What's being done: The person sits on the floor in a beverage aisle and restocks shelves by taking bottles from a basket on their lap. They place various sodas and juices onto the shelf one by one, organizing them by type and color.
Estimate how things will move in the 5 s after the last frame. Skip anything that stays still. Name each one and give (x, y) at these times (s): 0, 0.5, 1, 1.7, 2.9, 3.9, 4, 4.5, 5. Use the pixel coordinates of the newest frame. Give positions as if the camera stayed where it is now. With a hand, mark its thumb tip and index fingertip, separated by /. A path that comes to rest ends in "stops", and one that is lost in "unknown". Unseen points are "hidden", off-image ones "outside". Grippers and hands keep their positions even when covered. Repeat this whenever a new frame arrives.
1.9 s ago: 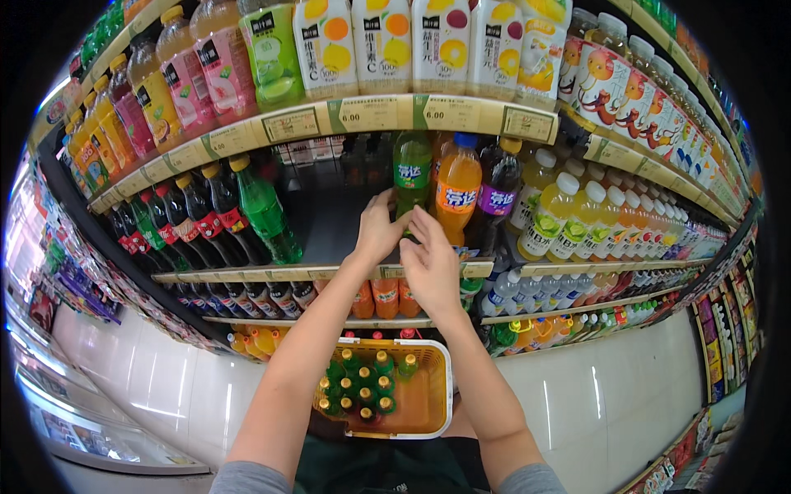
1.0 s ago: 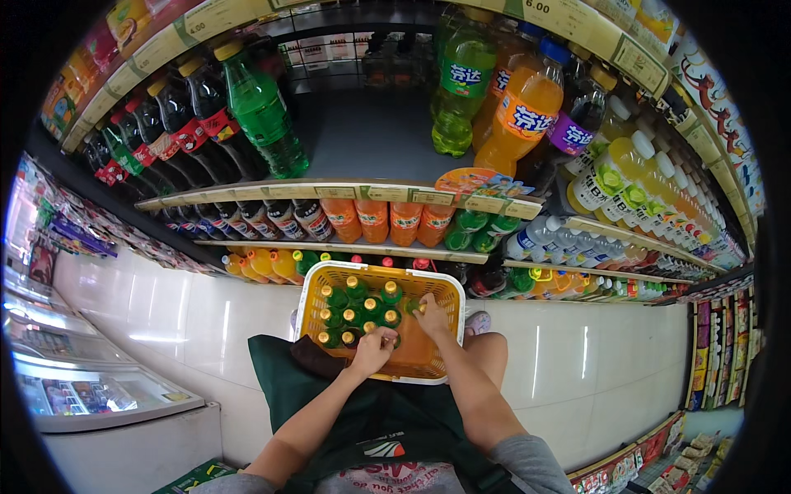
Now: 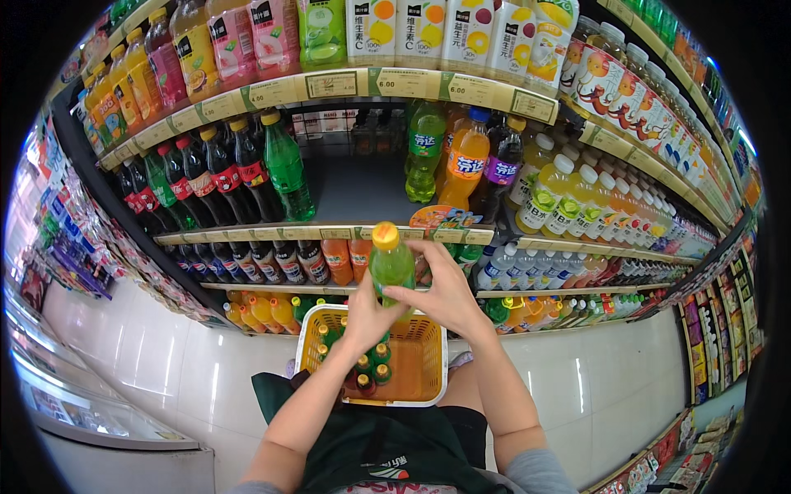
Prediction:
green Fanta bottle: (392, 268) (424, 159) (424, 152) (428, 149) (433, 160) stops
Sprite bottle with green and blue label: (382, 374) (382, 374) (382, 374) (382, 374) (383, 374) (385, 352) (384, 345) (371, 279) (352, 260)
left hand: (408, 300)/(390, 265) (427, 191)/(411, 154) (435, 189)/(414, 161) (433, 190)/(412, 168) (364, 385)/(364, 378) (396, 375)/(380, 345) (396, 371)/(380, 340) (381, 310)/(386, 287) (341, 277)/(378, 276)
right hand: (392, 287)/(407, 243) (420, 180)/(446, 140) (433, 192)/(449, 159) (430, 208)/(444, 176) (381, 380)/(385, 369) (390, 335)/(397, 325) (389, 329)/(396, 318) (383, 219)/(390, 209) (355, 269)/(354, 243)

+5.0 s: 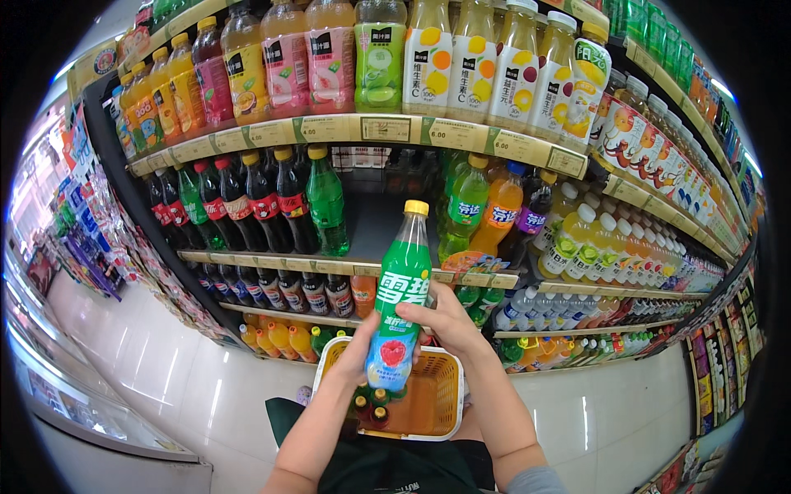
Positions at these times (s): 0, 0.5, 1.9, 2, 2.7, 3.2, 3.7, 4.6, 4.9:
Sprite bottle with green and blue label: (399, 303) (410, 202) (429, 172) (425, 179) stops
Sprite bottle with green and blue label: (401, 378) (401, 378) (401, 378) (401, 378) (397, 393) (401, 390) (422, 356) (409, 259) (416, 219)
left hand: (381, 315)/(414, 316) (414, 241)/(402, 215) (421, 217)/(402, 198) (418, 221)/(405, 204) (383, 412)/(385, 404) (397, 405)/(393, 388) (432, 394)/(420, 362) (411, 274)/(400, 241) (425, 245)/(409, 223)
right hand: (398, 310)/(394, 284) (400, 234)/(421, 195) (414, 247)/(422, 229) (419, 252)/(423, 235) (394, 397)/(398, 387) (402, 383)/(406, 375) (424, 308)/(420, 308) (401, 289)/(435, 235) (405, 258)/(437, 228)

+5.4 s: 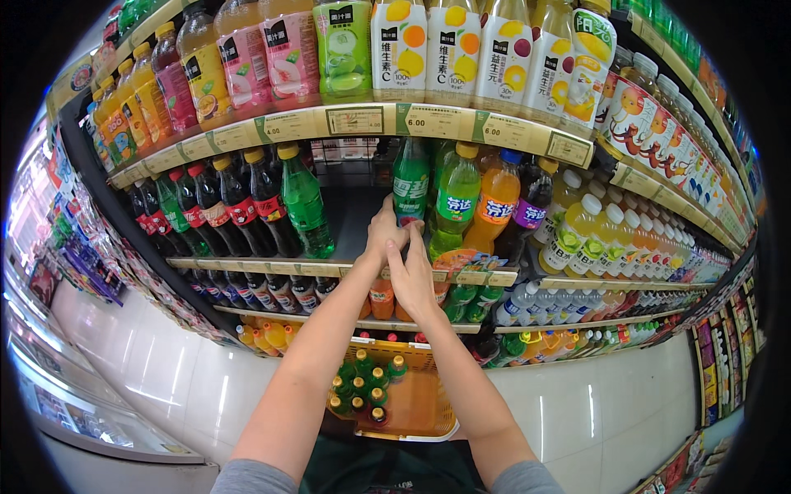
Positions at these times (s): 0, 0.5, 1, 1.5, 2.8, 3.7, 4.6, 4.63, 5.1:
Sprite bottle with green and blue label: (395, 368) (395, 368) (395, 368) (398, 372) (398, 356) (411, 224) (415, 181) stops
left hand: (418, 223)/(394, 196) (423, 213)/(400, 190) (381, 326)/(381, 320) (381, 417)/(382, 406) (418, 383)/(401, 361) (423, 253)/(405, 219) (419, 223)/(399, 190) (419, 222)/(399, 191) (410, 229)/(393, 202)
right hand: (391, 242)/(416, 223) (391, 238)/(414, 221) (398, 324)/(399, 317) (395, 374)/(401, 361) (411, 320)/(413, 309) (404, 267)/(437, 232) (403, 247)/(424, 219) (403, 246)/(425, 218) (403, 256)/(413, 233)

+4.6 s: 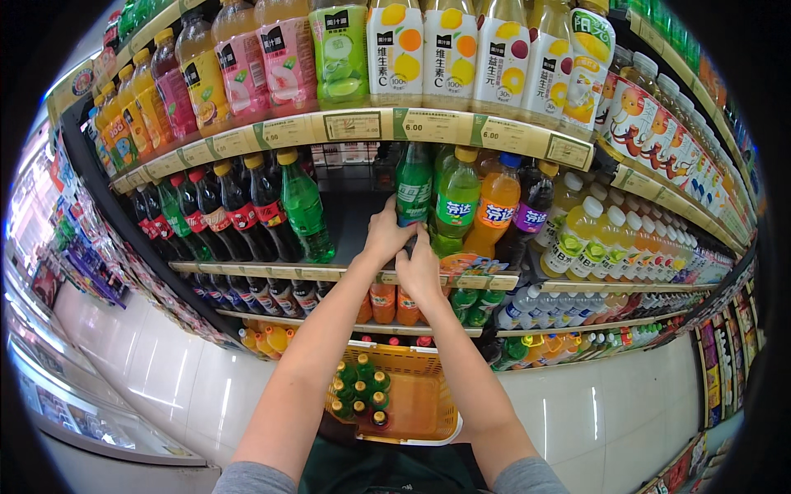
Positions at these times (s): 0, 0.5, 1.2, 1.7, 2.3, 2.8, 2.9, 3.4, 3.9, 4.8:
Sprite bottle with green and blue label: (379, 400) (379, 400) (379, 400) (379, 397) (397, 370) (407, 333) (405, 297) (413, 217) (413, 208) (414, 205)
left hand: (418, 225)/(398, 194) (409, 232)/(392, 206) (366, 398)/(370, 386) (383, 407)/(383, 394) (407, 347)/(398, 329) (422, 360)/(395, 321) (419, 326)/(392, 281) (423, 247)/(398, 215) (420, 240)/(398, 216) (358, 392)/(360, 387)
right hand: (402, 250)/(424, 222) (402, 260)/(412, 237) (375, 386)/(381, 373) (394, 400)/(396, 388) (399, 355)/(405, 342) (413, 283)/(413, 286) (402, 267)/(405, 256) (403, 189)/(421, 182) (428, 194)/(439, 173) (376, 401)/(380, 394)

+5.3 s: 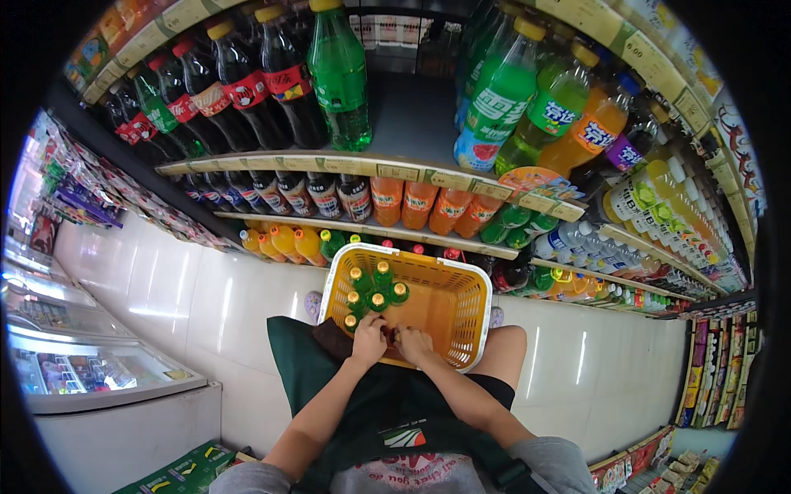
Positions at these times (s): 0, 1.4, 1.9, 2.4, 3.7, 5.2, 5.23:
Coca-Cola bottle with yellow cap: (394, 336) (439, 99) (426, 90) (429, 87) (442, 92) (421, 65) (419, 67)
left hand: (380, 334)/(385, 322) (438, 141)/(422, 104) (441, 139)/(414, 104) (441, 136)/(425, 104) (448, 149)/(427, 110) (425, 108)/(400, 81) (424, 107)/(400, 81)
right hand: (395, 342)/(399, 330) (443, 71)/(474, 60) (560, 168)/(570, 155) (571, 182)/(593, 170) (577, 179)/(596, 171) (418, 121)/(429, 97) (420, 113)/(431, 93)

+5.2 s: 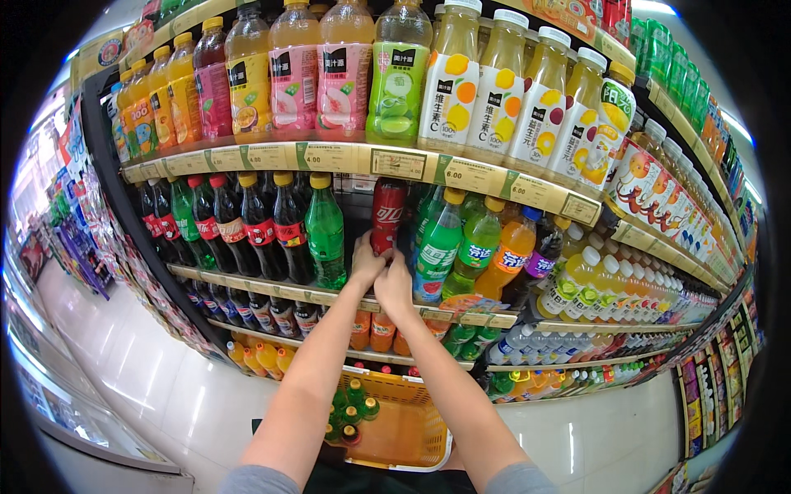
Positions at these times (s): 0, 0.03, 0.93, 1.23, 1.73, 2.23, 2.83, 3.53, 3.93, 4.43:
Coca-Cola bottle with yellow cap: (387, 216) (386, 218) (386, 218) (386, 217) (384, 218) (392, 216) (397, 215) (404, 204) stops
Coca-Cola bottle with yellow cap: (350, 435) (350, 435) (350, 435) (350, 435) (350, 435) (350, 435) (350, 435) (350, 435) (353, 433) (364, 427)
left hand: (390, 251)/(372, 227) (390, 250)/(371, 227) (388, 251)/(372, 227) (387, 250)/(371, 227) (388, 251)/(372, 227) (389, 252)/(372, 227) (392, 245)/(380, 226) (368, 326)/(372, 318) (355, 438)/(352, 424) (369, 429)/(364, 418)
right hand: (384, 264)/(393, 244) (386, 257)/(395, 240) (407, 222)/(413, 219) (407, 222)/(412, 221) (409, 217)/(406, 219) (411, 216)/(409, 218) (407, 229)/(404, 228) (380, 348)/(382, 335) (354, 435)/(352, 426) (358, 442)/(366, 416)

